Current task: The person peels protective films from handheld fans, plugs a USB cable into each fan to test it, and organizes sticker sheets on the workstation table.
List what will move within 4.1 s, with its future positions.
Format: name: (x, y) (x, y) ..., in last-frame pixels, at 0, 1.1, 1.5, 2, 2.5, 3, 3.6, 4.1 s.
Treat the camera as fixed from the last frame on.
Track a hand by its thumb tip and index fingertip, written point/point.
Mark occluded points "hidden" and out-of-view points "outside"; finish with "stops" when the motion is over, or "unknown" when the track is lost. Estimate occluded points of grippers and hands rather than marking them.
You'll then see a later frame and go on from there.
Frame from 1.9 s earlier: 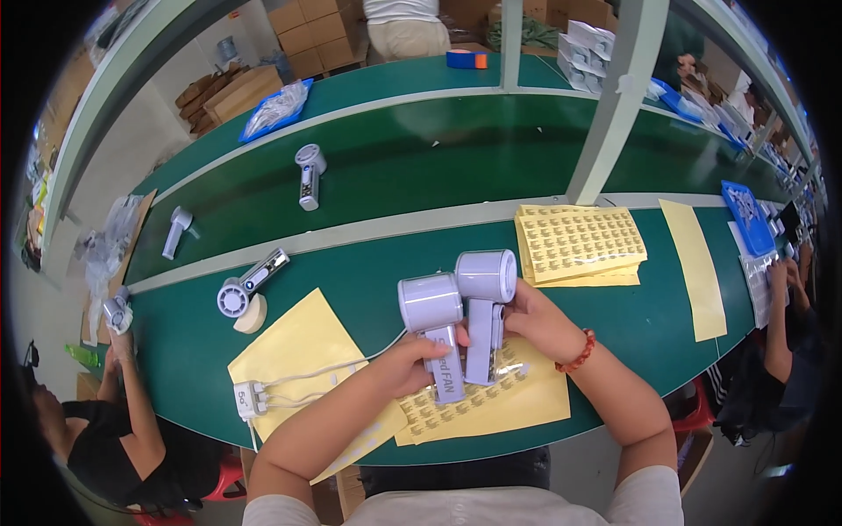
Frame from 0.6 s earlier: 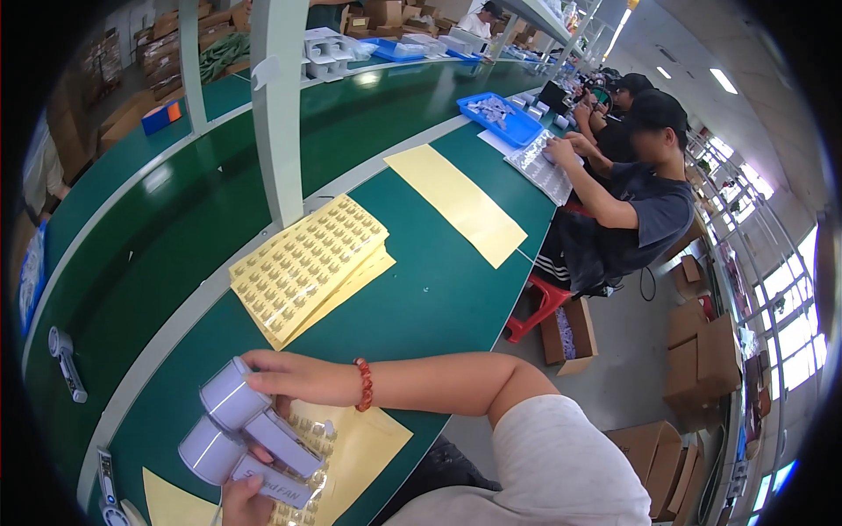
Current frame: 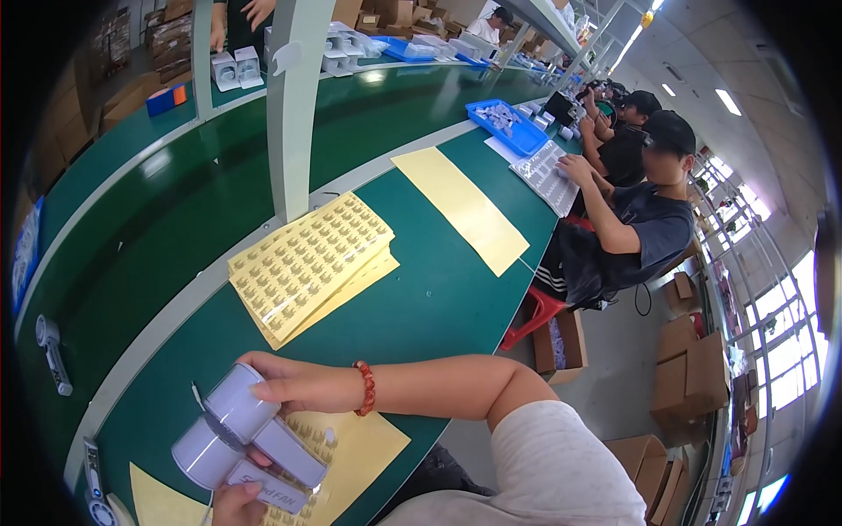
lavender handheld fan: (237, 471) (212, 455) (217, 464) (217, 460) (249, 464) (249, 469) (226, 466) (271, 441)
lavender handheld fan: (267, 426) (246, 434) (270, 444) (267, 444) (258, 463) (265, 452) (247, 464) (222, 454)
left hand: (253, 489)/(258, 462) (187, 434)/(235, 412) (185, 435)/(236, 416) (211, 448)/(243, 411) (292, 467)/(265, 412) (310, 467)/(285, 421) (256, 450)/(238, 421) (290, 491)/(247, 430)
right hand: (256, 386)/(226, 379) (258, 355)/(252, 333) (261, 319)/(255, 350) (261, 326)/(257, 329) (265, 401)/(257, 321) (299, 417)/(281, 341) (298, 470)/(272, 441) (321, 466)/(302, 414)

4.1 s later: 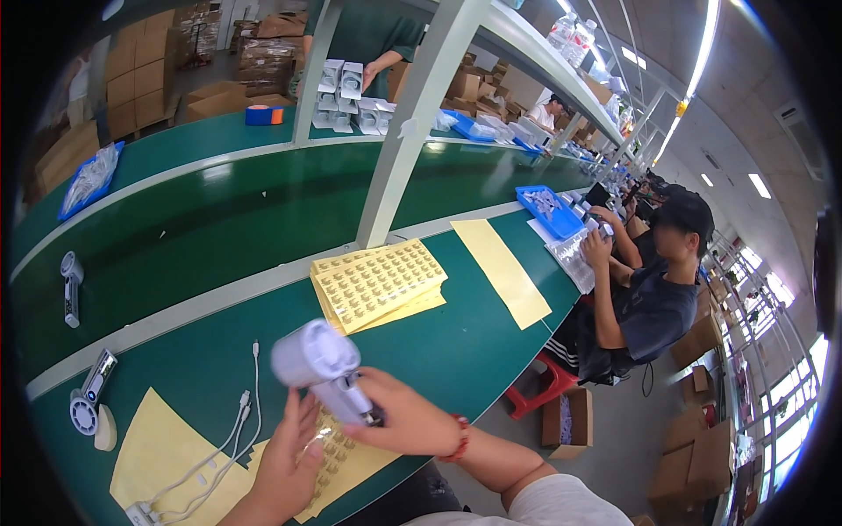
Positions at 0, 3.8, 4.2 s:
lavender handheld fan: (335, 375) (533, 270) (533, 270)
lavender handheld fan: (300, 364) (545, 257) (545, 257)
left hand: (317, 440)/(293, 388) outside/(204, 525) outside/(196, 511)

